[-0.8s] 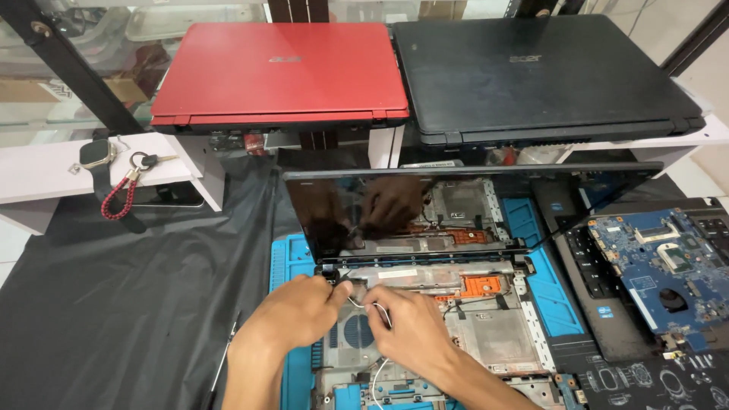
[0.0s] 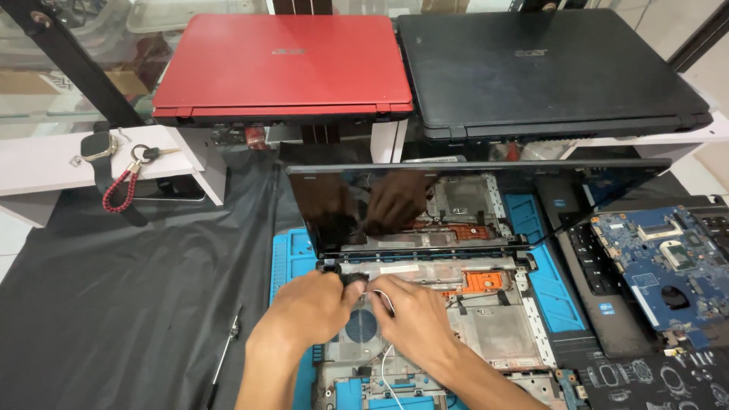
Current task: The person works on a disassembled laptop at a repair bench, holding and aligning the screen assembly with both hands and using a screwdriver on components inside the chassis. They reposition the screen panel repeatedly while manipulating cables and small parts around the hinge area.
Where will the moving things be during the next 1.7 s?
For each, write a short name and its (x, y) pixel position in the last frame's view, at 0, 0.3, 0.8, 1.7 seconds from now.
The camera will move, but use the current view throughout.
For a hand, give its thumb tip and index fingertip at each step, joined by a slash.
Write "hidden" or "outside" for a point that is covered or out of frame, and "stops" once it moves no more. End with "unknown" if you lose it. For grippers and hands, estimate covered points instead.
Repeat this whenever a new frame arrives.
thin white laptop cable: (390, 307) (386, 357) (393, 341) (395, 356)
left hand: (358, 282)/(330, 307) (368, 282)/(322, 317) (374, 283)/(332, 312) (366, 271)/(331, 311)

